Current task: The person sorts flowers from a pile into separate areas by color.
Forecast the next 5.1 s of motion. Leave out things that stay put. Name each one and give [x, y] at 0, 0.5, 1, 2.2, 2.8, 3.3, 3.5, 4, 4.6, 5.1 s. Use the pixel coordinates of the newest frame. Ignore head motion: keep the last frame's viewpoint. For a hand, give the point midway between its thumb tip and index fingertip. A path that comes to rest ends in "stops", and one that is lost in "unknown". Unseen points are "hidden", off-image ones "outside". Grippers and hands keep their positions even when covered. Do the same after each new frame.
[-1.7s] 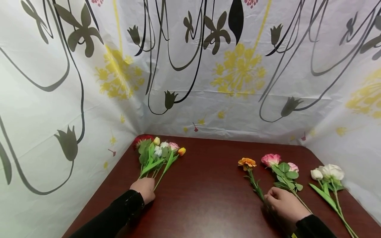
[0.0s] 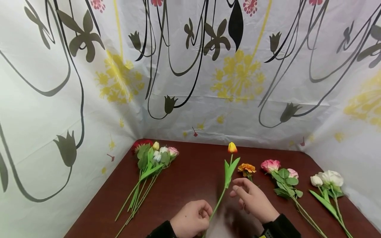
orange-yellow tulip: [227, 182] [238, 185] [265, 186] [267, 192] stops
pale blue tulip: [145, 175] [145, 175] [145, 175] [145, 175] [145, 175] [145, 175] [145, 175] [145, 169] [169, 166] [205, 177]
left hand: [211, 222] [224, 233] [214, 221] [144, 200] [134, 194] [130, 199] [132, 199] [134, 197] [163, 196] [202, 211]
right hand: [235, 185] [240, 186] [266, 193] [274, 206] [273, 200] [270, 200] [270, 201] [268, 200] [240, 189] [212, 191]

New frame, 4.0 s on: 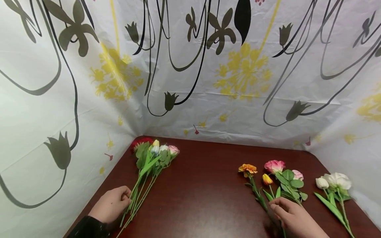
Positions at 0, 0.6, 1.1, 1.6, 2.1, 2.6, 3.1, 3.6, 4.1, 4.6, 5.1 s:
pale blue tulip: [145, 169] [169, 168] [206, 180] [224, 195] [239, 198] [245, 203] stops
light pink rose: [163, 166] [163, 166] [163, 166] [163, 166] [163, 166] [163, 166] [163, 166] [163, 166] [163, 167] [165, 166] [178, 164]
left hand: [133, 200] [162, 201] [203, 217] [222, 236] [214, 229] [176, 209] [157, 203] [148, 203] [141, 208] [142, 207] [162, 210]
right hand: [272, 206] [243, 194] [214, 197] [225, 207] [244, 211] [250, 216] [253, 212] [263, 210] [264, 212] [264, 214] [244, 210]

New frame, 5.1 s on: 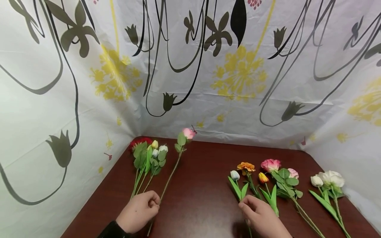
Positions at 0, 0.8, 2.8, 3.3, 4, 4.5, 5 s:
light pink rose: [177, 163] [226, 169] hidden hidden [294, 183] stops
left hand: [161, 207] [213, 223] [158, 190] [156, 192] [146, 196] [142, 200] [141, 201]
right hand: [241, 207] [219, 199] unknown

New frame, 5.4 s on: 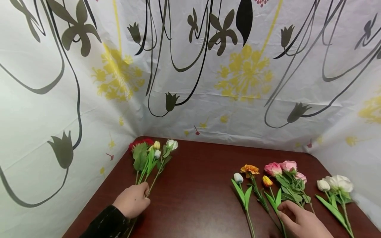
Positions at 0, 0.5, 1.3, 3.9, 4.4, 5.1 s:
white rose: [161, 169] [185, 167] [210, 171] hidden [342, 205] [342, 205]
left hand: [147, 200] [173, 201] [205, 210] [160, 204] [156, 201] [137, 189]
right hand: [278, 213] [234, 199] [206, 197] unknown

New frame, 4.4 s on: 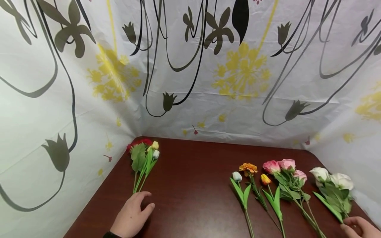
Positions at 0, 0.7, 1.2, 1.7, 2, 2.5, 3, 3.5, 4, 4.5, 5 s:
red flower with broad leaf: [138, 159] [138, 159] [139, 160] [137, 157] [148, 157] [184, 167] [205, 181] [202, 190] stops
left hand: [155, 201] [135, 190] [132, 190] [135, 188] [148, 189] [185, 206] [201, 223] [199, 226] [189, 220] [162, 199] [135, 192]

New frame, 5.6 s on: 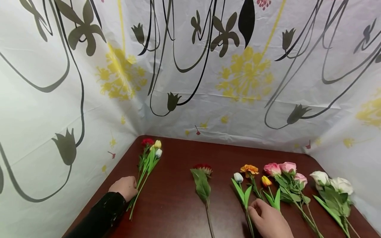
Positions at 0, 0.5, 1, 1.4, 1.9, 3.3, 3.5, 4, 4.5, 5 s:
red carnation: [142, 161] [143, 160] [142, 159] [140, 159] [141, 149] [217, 190] [215, 194] [211, 195] stops
left hand: [134, 193] [133, 191] [129, 190] [127, 185] [135, 183] [206, 235] [203, 235] [198, 229] [181, 213] [149, 193]
right hand: [251, 211] [250, 211] [249, 213] [249, 213] [239, 210] [216, 210] [216, 215] [214, 217] [231, 208] [252, 210]

